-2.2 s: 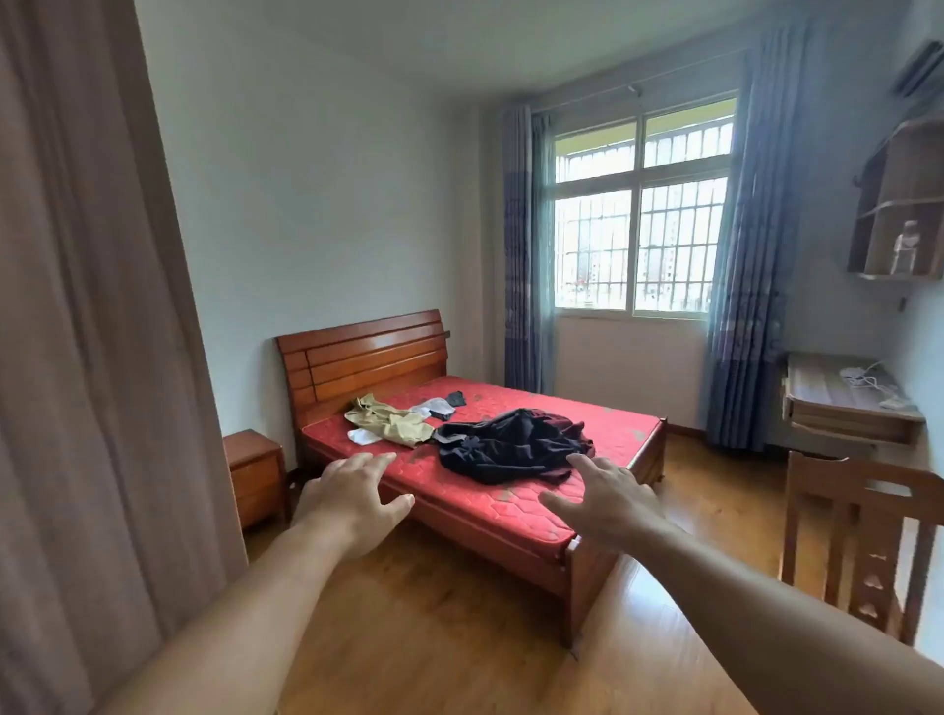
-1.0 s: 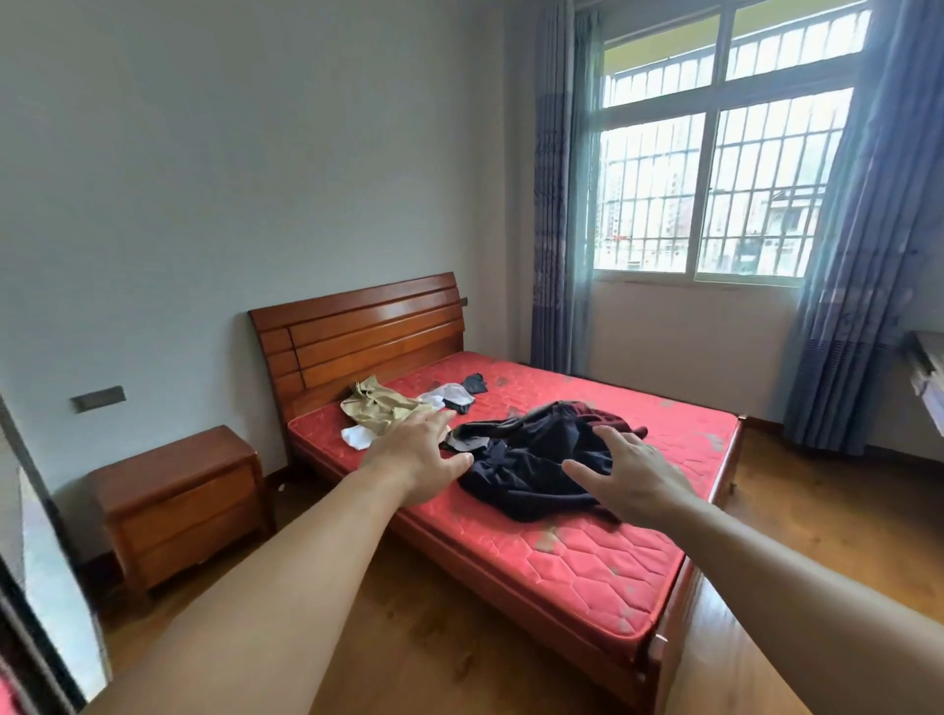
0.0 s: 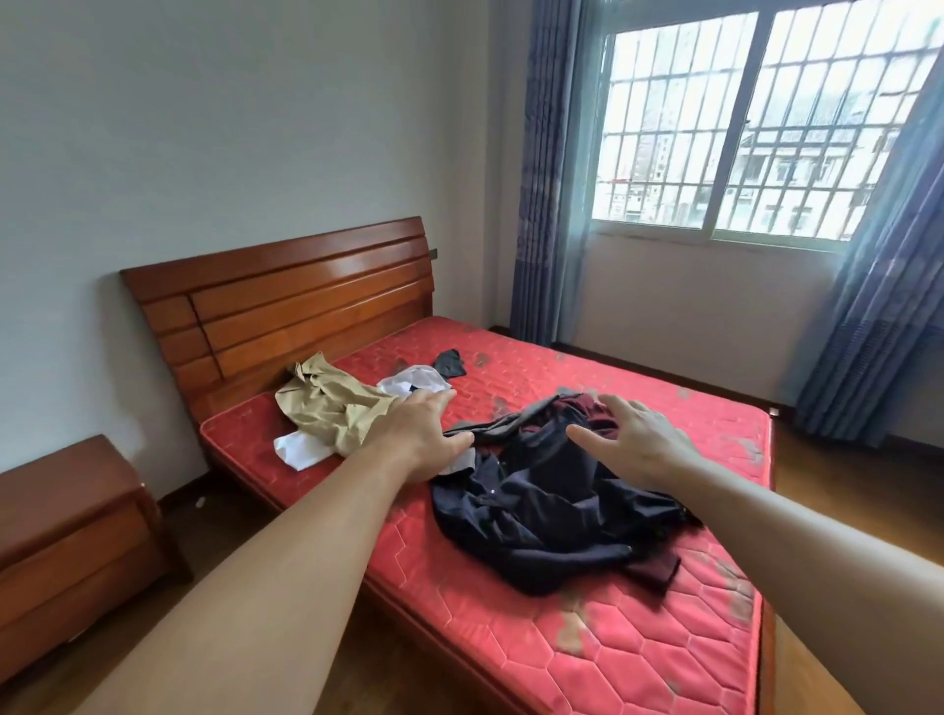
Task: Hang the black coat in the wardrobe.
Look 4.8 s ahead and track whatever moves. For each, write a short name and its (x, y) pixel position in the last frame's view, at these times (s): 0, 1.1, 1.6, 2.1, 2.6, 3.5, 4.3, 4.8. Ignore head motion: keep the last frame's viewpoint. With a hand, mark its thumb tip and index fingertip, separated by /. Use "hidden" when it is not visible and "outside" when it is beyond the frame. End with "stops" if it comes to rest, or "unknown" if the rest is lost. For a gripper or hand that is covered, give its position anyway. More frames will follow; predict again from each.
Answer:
black coat: (553, 501) (553, 501) (553, 501) (553, 501) (537, 500) (584, 365) (609, 375) (641, 416)
left hand: (472, 430)/(451, 383) (497, 354)/(495, 337) (499, 444)/(502, 433) (478, 526)/(494, 492) (481, 493)/(488, 496) (562, 270)/(568, 260) (636, 163)/(635, 161) (620, 86)/(621, 93)
right hand: (568, 425)/(596, 390) (536, 344)/(561, 345) (523, 435)/(547, 437) (497, 519)/(522, 498) (510, 503)/(513, 497) (618, 311)/(617, 296) (567, 274)/(621, 256) (617, 282)/(593, 278)

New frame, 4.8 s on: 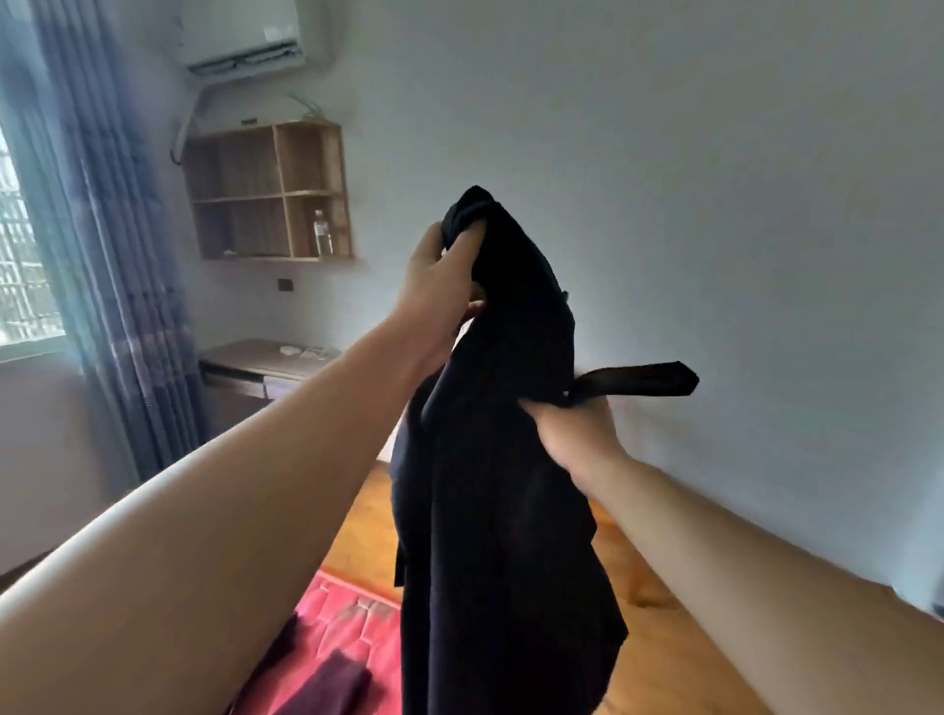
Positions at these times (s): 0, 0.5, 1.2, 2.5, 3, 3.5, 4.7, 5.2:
black coat: (494, 486) (805, 543) hidden hidden hidden hidden hidden hidden
left hand: (485, 223)/(493, 231) (890, 563)/(851, 423) unknown
right hand: (521, 386)/(530, 391) (890, 361)/(917, 354) unknown

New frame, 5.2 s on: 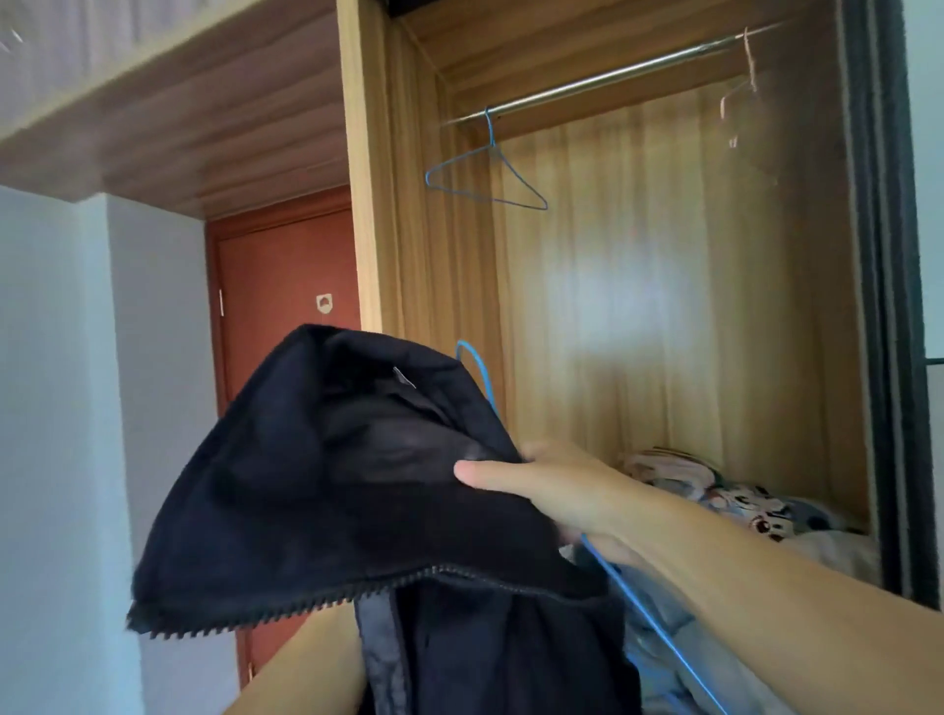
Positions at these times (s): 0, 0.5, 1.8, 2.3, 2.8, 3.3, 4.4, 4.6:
black coat: (428, 545) (383, 663) outside outside outside outside outside outside
blue wire hanger: (583, 538) (537, 560) (628, 542) (651, 588) outside (595, 564) (665, 625) (687, 612)
right hand: (447, 477)/(452, 488) (432, 476)/(446, 479) (571, 523)/(589, 547) (597, 638)/(574, 613) outside/(496, 713) (453, 585)/(439, 573) (613, 537)/(607, 616) (711, 526)/(686, 571)

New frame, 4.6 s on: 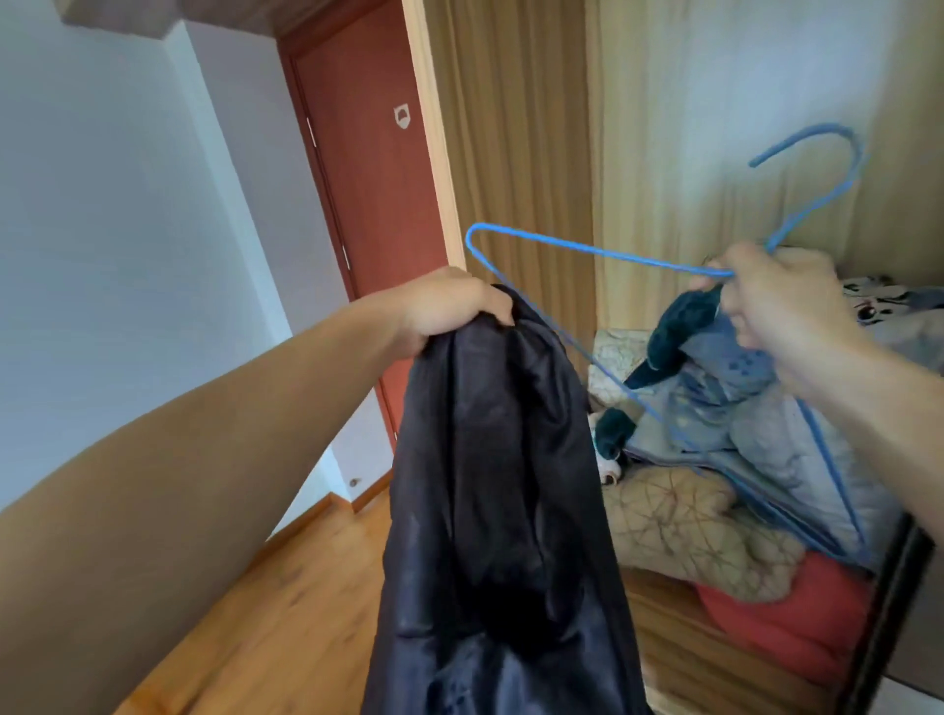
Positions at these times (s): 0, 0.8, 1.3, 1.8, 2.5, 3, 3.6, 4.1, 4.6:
black coat: (501, 516) (509, 519) (518, 527) (503, 552) (384, 517) (329, 534) (358, 545) (366, 508) (361, 518)
blue wire hanger: (708, 339) (686, 459) (590, 440) (567, 450) (468, 366) (305, 374) (334, 398) (360, 355) (363, 379)
left hand: (515, 333)/(512, 337) (477, 298)/(509, 300) (517, 335)/(534, 337) (522, 362)/(539, 362) (405, 305)/(430, 289) (263, 335)/(250, 323) (282, 352)/(261, 354) (323, 322)/(294, 354) (314, 340)/(300, 351)
right hand: (729, 244)/(695, 285) (650, 383)/(694, 417) (577, 344)/(593, 386) (567, 369)/(572, 396) (481, 533)/(529, 484) (481, 406)/(477, 401) (436, 333)/(433, 337) (400, 369)/(415, 342) (389, 349)/(391, 338)

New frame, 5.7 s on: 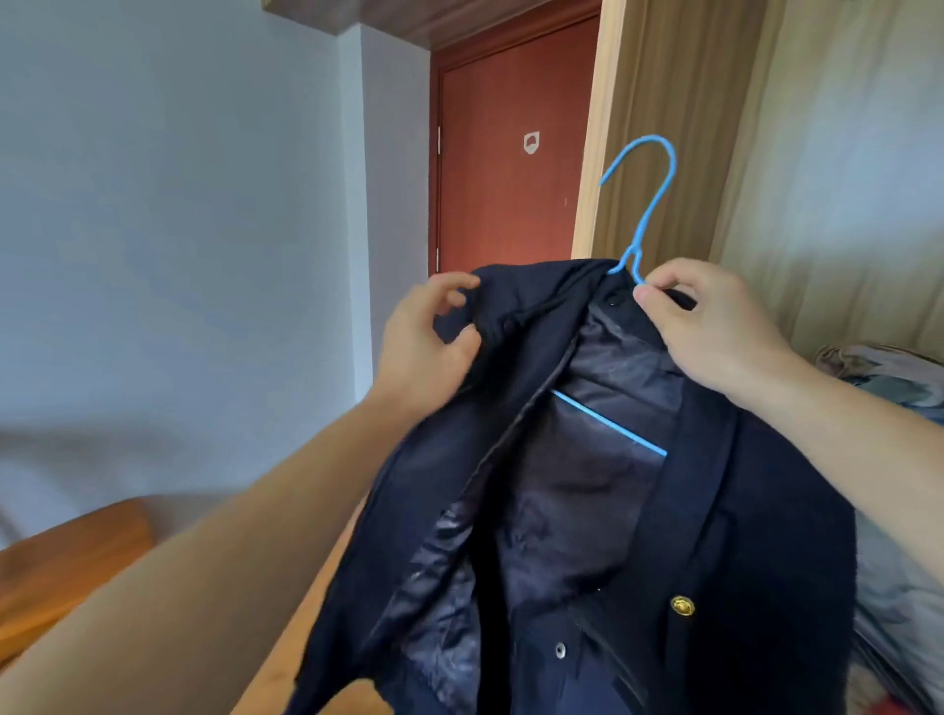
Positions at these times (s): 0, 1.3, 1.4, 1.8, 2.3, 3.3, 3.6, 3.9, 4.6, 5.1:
black coat: (590, 509) (719, 461) (720, 458) (748, 465) (830, 464) (930, 412) (933, 347) outside outside outside
blue wire hanger: (619, 346) (753, 362) (754, 359) (774, 335) (796, 326) (908, 227) (901, 198) (941, 205) outside outside
left hand: (467, 332)/(474, 284) (687, 289)/(695, 307) (676, 287)/(693, 303) (786, 270)/(781, 288) (850, 182)/(810, 245) (846, 272)/(826, 195) (761, 183)/(794, 181) (818, 217)/(843, 220) outside outside
right hand: (639, 284)/(636, 303) (766, 308)/(813, 335) (770, 305)/(817, 336) (776, 264)/(833, 305) (820, 296)/(832, 309) outside outside outside outside outside

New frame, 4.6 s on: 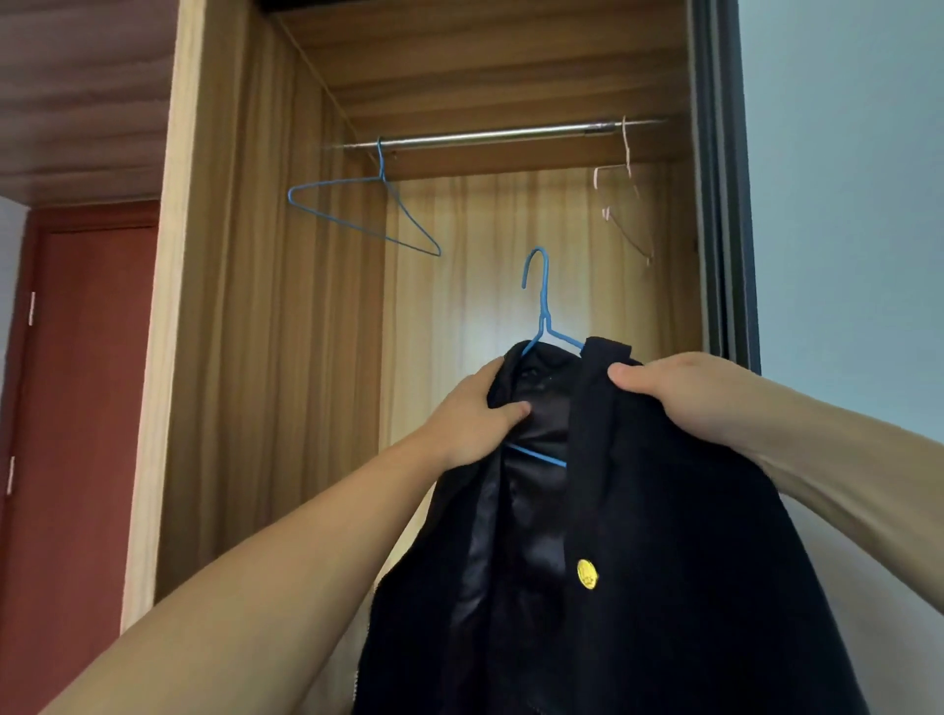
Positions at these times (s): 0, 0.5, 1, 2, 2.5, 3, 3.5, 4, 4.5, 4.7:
black coat: (590, 545) (524, 348) (481, 313) (493, 267) (540, 278) (540, 297) (552, 343) (551, 370) (532, 435) (532, 435)
blue wire hanger: (543, 383) (491, 217) (478, 203) (505, 156) (538, 179) (531, 189) (540, 174) (540, 174) (540, 174) hidden
left hand: (527, 406)/(526, 365) (529, 286)/(513, 245) (517, 360)/(502, 319) (507, 292)/(505, 245) (553, 310)/(550, 262) (558, 323)/(541, 276) (573, 365)/(557, 342) (556, 419)/(545, 398) (476, 466)/(460, 427) (411, 518)/(395, 467)
right hand: (599, 363)/(613, 416) (511, 212)/(518, 219) (495, 200)/(493, 204) (512, 163)/(510, 166) (553, 179)/(559, 184) (538, 191)/(552, 195) (546, 232)/(559, 220) (554, 237)/(567, 239) (458, 416)/(455, 381) (426, 482)/(427, 446)

